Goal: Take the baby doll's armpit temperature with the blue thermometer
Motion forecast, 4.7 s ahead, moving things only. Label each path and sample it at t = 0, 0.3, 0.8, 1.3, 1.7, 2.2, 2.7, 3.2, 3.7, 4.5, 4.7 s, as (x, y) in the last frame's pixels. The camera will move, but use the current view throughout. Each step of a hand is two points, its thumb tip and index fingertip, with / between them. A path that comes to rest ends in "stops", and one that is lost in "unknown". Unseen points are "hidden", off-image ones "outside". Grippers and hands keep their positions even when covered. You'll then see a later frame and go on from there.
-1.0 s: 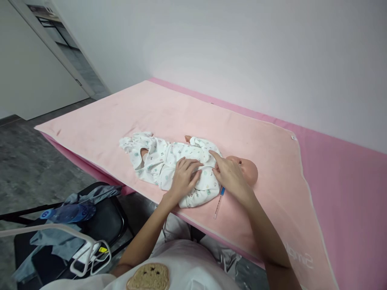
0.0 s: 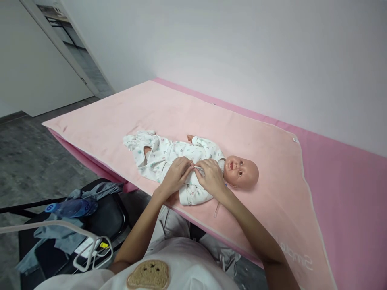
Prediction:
left hand: (193, 167)/(194, 168) (193, 167)/(194, 167) (194, 166)/(195, 166) (196, 167)/(197, 166) (196, 167)/(196, 167) (180, 168)/(182, 167) (178, 165)/(180, 165) (178, 165)/(181, 164) (177, 165)/(180, 164) (190, 146)/(193, 141) (210, 162)/(212, 158)
right hand: (196, 168)/(194, 168) (197, 168)/(196, 169) (198, 165)/(196, 165) (201, 165)/(198, 167) (200, 169)/(196, 171) (203, 166)/(200, 169) (181, 168)/(182, 165) (182, 168)/(183, 168) (181, 166)/(184, 166) (221, 180)/(223, 186) (220, 206)/(227, 219)

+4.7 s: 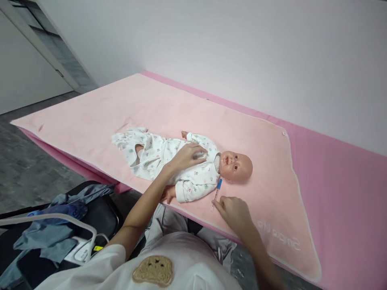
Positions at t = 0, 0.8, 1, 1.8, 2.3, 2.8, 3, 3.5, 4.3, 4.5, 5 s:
left hand: (205, 159)/(207, 154) (196, 147)/(196, 151) (197, 148)/(199, 151) (199, 158)/(199, 159) (199, 156)/(199, 163) unknown
right hand: (216, 201)/(223, 212) (230, 204)/(230, 211) (244, 207)/(245, 209) (211, 146)/(208, 146) (212, 150)/(208, 151) (218, 152)/(214, 156) (220, 155)/(216, 159) (234, 148)/(236, 156) (228, 147)/(234, 156) (229, 146)/(231, 154) (228, 148)/(226, 153)

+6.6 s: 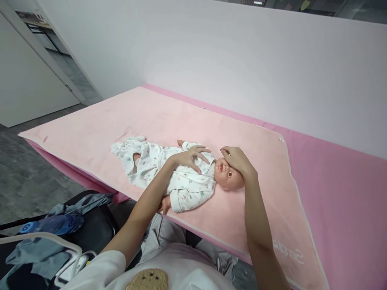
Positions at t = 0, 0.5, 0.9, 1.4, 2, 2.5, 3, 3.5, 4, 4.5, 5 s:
blue-tipped thermometer: hidden hidden hidden hidden (209, 144) (201, 147) (202, 147) (201, 147) (199, 148) stops
left hand: (201, 171)/(207, 163) (205, 159)/(206, 156) (202, 148)/(202, 152) (203, 150)/(204, 151) (192, 147)/(197, 148) (187, 140)/(189, 147) (186, 149)/(185, 145) (187, 147)/(185, 143) (182, 147)/(183, 146) (182, 150)/(180, 150) (182, 150)/(181, 151)
right hand: (223, 151)/(218, 153) (218, 157)/(217, 165) (210, 158)/(211, 167) (211, 157)/(206, 161) (230, 143)/(226, 141) (220, 152)/(216, 150) (224, 152)/(218, 152) (221, 152)/(217, 147) (218, 151)/(215, 149) (217, 150)/(213, 152) (218, 149)/(215, 153)

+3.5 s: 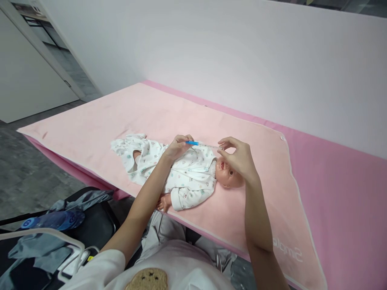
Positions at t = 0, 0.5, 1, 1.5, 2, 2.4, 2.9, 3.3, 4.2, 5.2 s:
left hand: (188, 145)/(185, 141) (183, 145)/(183, 143) (183, 148)/(181, 148) (183, 148)/(181, 149) (184, 142)/(182, 149) (188, 140)/(183, 149) (191, 143)/(184, 150) (191, 141)/(183, 150) (185, 141)/(189, 146) (184, 143)/(187, 146)
right hand: (222, 150)/(218, 146) (219, 149)/(217, 148) (218, 148)/(215, 150) (220, 147)/(217, 151) (220, 144)/(218, 153) (221, 143)/(220, 155) (222, 141)/(224, 158) (221, 139)/(228, 158) (221, 138)/(228, 157) (220, 139)/(225, 156)

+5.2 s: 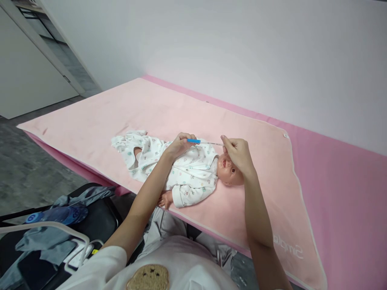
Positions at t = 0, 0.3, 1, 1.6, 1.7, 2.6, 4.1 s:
blue-tipped thermometer: (205, 143) (205, 142) (205, 141) (205, 141) (207, 145) (224, 207) (225, 199)
left hand: (186, 140)/(189, 143) (186, 140)/(189, 142) (189, 139)/(189, 138) (190, 140)/(189, 138) (193, 141)/(192, 140) (206, 158)/(207, 156) (211, 171)/(213, 172)
right hand: (223, 136)/(228, 154) (223, 136)/(225, 153) (222, 138)/(223, 148) (224, 140)/(224, 151) (229, 143)/(230, 156) (229, 217)/(229, 226) (207, 177)/(205, 175)

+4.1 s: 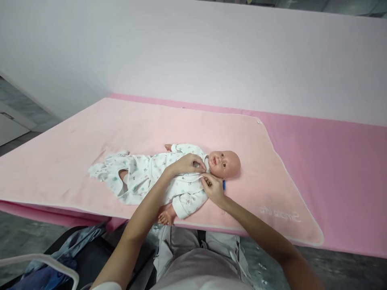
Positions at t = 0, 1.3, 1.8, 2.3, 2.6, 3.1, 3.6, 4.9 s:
left hand: (205, 171)/(207, 172) (197, 173)/(206, 171) (198, 169)/(203, 171) (199, 167)/(203, 170) (197, 177)/(204, 169) (184, 176)/(187, 171) (181, 181)/(184, 176) (183, 180)/(183, 176)
right hand: (202, 178)/(200, 177) (205, 176)/(202, 174) (205, 175)/(202, 174) (206, 176)/(203, 174) (206, 176)/(203, 173) (203, 181)/(200, 173) (186, 178)/(184, 176) (189, 175)/(187, 175)

